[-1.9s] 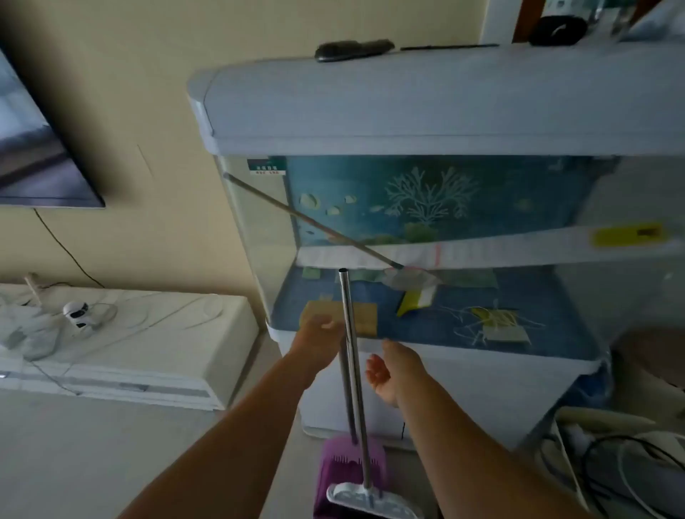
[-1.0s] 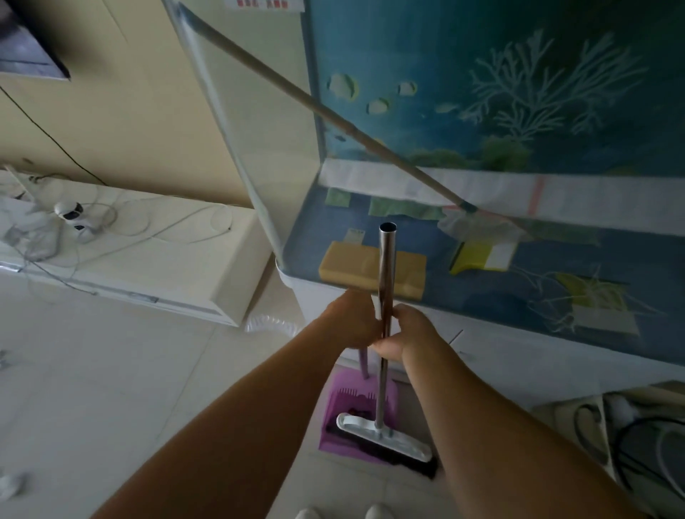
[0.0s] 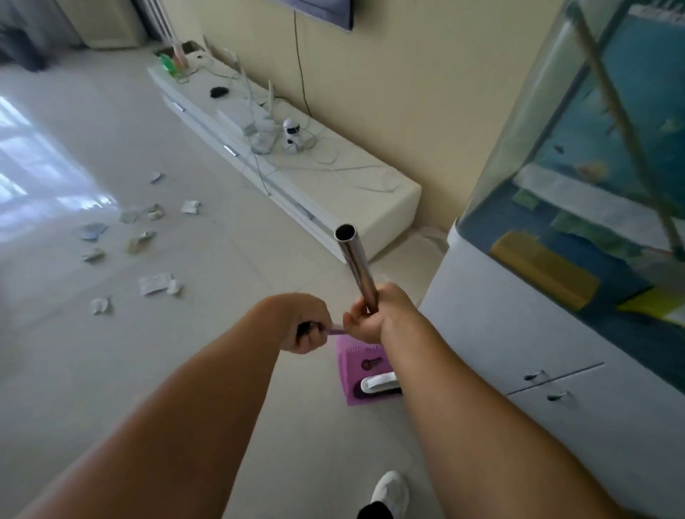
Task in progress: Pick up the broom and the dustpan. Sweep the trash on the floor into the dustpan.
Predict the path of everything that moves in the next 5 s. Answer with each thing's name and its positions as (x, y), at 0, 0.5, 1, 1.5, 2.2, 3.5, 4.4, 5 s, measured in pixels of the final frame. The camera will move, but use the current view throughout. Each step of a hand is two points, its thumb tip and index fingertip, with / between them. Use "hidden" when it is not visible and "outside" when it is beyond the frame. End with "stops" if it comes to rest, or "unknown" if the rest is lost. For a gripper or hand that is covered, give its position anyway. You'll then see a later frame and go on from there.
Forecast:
metal-handled broom: (385, 380) (146, 359) (8, 273) outside (8, 221) (53, 202) (33, 197) outside
pink long-handled dustpan: (364, 364) (156, 392) (47, 339) (19, 292) (31, 251) (91, 256) (67, 240) (12, 207)
flat white paper piece: (154, 284) (154, 284) (154, 284) (154, 284) (154, 284) (140, 301) (139, 295) (91, 265)
left hand: (323, 333)/(328, 336) (111, 372)/(115, 373) outside outside outside (9, 230)/outside outside outside
right hand: (372, 300)/(358, 296) (99, 305)/(87, 298) (8, 255)/outside outside (10, 203)/(4, 204) (59, 167)/(45, 162) (30, 169)/(22, 162) outside

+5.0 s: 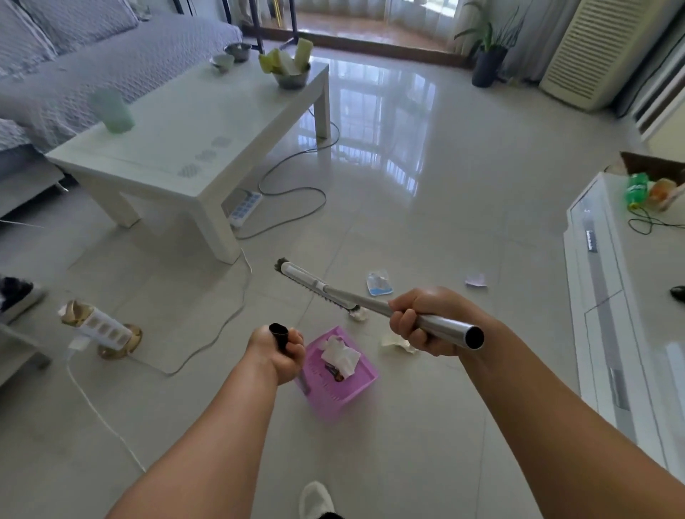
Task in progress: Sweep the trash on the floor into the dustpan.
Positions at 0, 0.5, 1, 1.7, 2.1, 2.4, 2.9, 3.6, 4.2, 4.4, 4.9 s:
metal-handled broom: (348, 299) (382, 211) (381, 206) (412, 185) (476, 198) (486, 224) (436, 215) (453, 242) (422, 279) (401, 260) (390, 221)
pink long-handled dustpan: (333, 375) (327, 285) (359, 228) (370, 225) (401, 225) (413, 222) (411, 234) (359, 249) (348, 286) (342, 287) (328, 269)
flat white paper piece: (340, 355) (331, 318) (358, 281) (365, 296) (384, 299) (388, 298) (398, 304) (358, 311) (347, 346) (346, 348) (340, 334)
blue and white wrapper: (379, 284) (379, 284) (371, 287) (360, 293) (379, 298) (380, 297) (388, 300) (361, 304) (346, 336) (344, 338) (333, 329)
crumpled yellowish paper ball: (359, 315) (359, 315) (376, 293) hidden hidden hidden hidden hidden hidden hidden hidden
translucent white paper scrap: (418, 303) (418, 303) (418, 303) (418, 303) (418, 303) (418, 303) (411, 298) (381, 310) (367, 343) (365, 342) (352, 324)
crumpled beige paper: (439, 326) (439, 326) (439, 326) (439, 326) (439, 326) (439, 326) (439, 326) (439, 326) (411, 263) (375, 246) (336, 227)
folded white tissue: (477, 363) (477, 363) (477, 363) (477, 363) (477, 363) (477, 363) (477, 363) (477, 363) (420, 319) (393, 298) (373, 283)
left hand: (292, 342)/(287, 331) (301, 256)/(298, 249) (331, 204)/(330, 201) (347, 204)/(347, 195) (369, 200)/(370, 193) (387, 194)/(385, 188) (392, 201)/(390, 196) (341, 212)/(340, 206) (325, 248)/(323, 240) (319, 247)/(318, 239) (303, 246)/(306, 235)
right hand: (391, 309)/(384, 311) (400, 230)/(398, 229) (396, 216)/(393, 211) (431, 202)/(427, 202) (476, 221)/(473, 215) (483, 241)/(478, 237) (454, 231)/(453, 226) (460, 264)/(458, 258) (425, 296)/(426, 285) (414, 271)/(422, 261) (398, 244)/(394, 240)

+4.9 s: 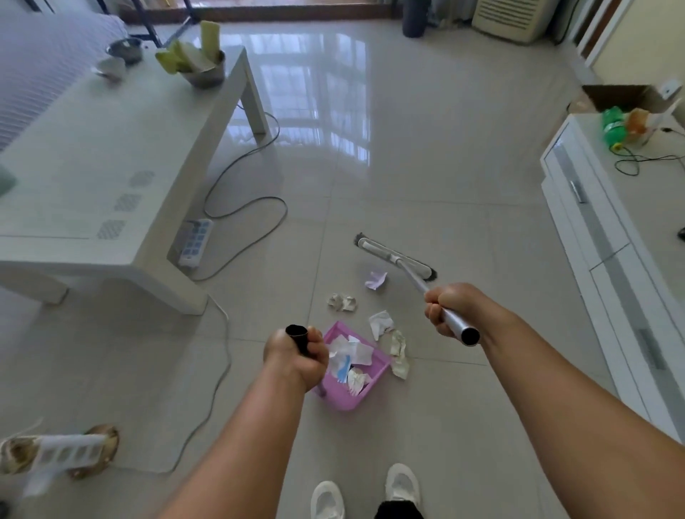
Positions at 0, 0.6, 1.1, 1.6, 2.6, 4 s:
metal-handled broom: (409, 273) (384, 292) (431, 358) (440, 375) (426, 408) (375, 395)
pink long-handled dustpan: (349, 369) (367, 347) (341, 403) (312, 487) (368, 495) (352, 445)
flat white paper piece: (358, 381) (379, 356) (349, 422) (314, 512) (368, 493) hidden
blue and white wrapper: (340, 361) (360, 341) (338, 396) (308, 476) (353, 479) hidden
long twisted yellowish paper: (398, 353) (398, 353) (398, 353) (398, 353) (383, 449) hidden
translucent white paper scrap: (361, 351) (363, 350) (361, 376) (352, 424) hidden hidden
crumpled beige paper: (341, 303) (357, 294) (385, 360) (372, 393) (374, 403) hidden
folded white tissue: (380, 323) (380, 323) (411, 358) (410, 401) hidden hidden
pale lavender paper scrap: (376, 279) (376, 279) (376, 279) (376, 279) (385, 370) hidden
left hand: (305, 341)/(306, 330) (321, 330)/(319, 320) (294, 363)/(286, 356) (257, 422)/(251, 425) (331, 412)/(335, 400) (313, 405)/(311, 394)
right hand: (428, 302)/(422, 300) (427, 314)/(413, 308) (484, 391)/(470, 386) (474, 407)/(467, 409) (461, 400)/(463, 405) (405, 376)/(415, 375)

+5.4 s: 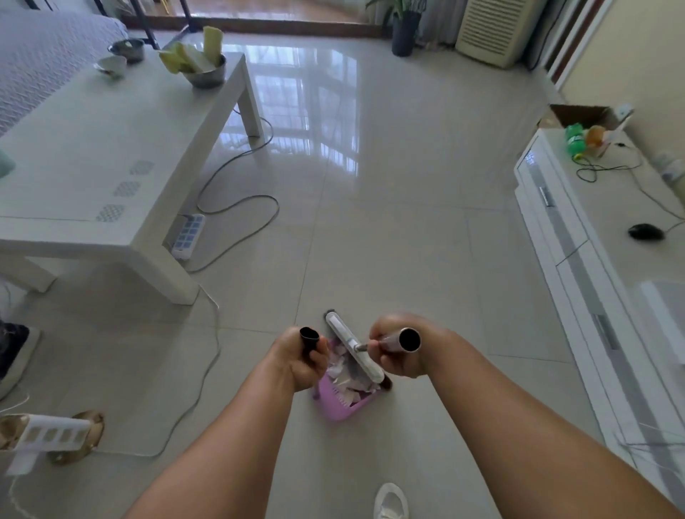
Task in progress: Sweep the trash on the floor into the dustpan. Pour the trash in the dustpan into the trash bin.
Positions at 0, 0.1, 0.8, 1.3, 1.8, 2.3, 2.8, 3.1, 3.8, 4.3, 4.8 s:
metal-handled broom: (360, 348) (356, 362) outside hidden hidden hidden hidden hidden hidden hidden hidden
pink long-handled dustpan: (340, 392) (331, 402) outside hidden hidden hidden hidden hidden hidden hidden hidden
left hand: (316, 343)/(319, 340) (318, 348)/(323, 345) outside unknown

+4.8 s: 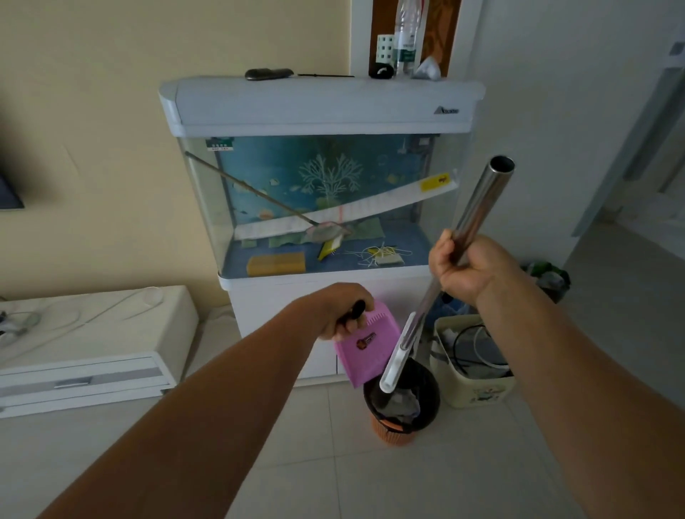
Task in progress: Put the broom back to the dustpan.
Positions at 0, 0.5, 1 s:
metal-handled broom: (424, 308) (342, 300) (273, 309)
pink long-handled dustpan: (366, 341) (307, 360) (261, 354)
left hand: (368, 311)/(366, 314) (311, 270)/(305, 275) (271, 285)/(263, 284)
right hand: (441, 236)/(435, 234) (335, 207)/(328, 219) (276, 243)/(266, 242)

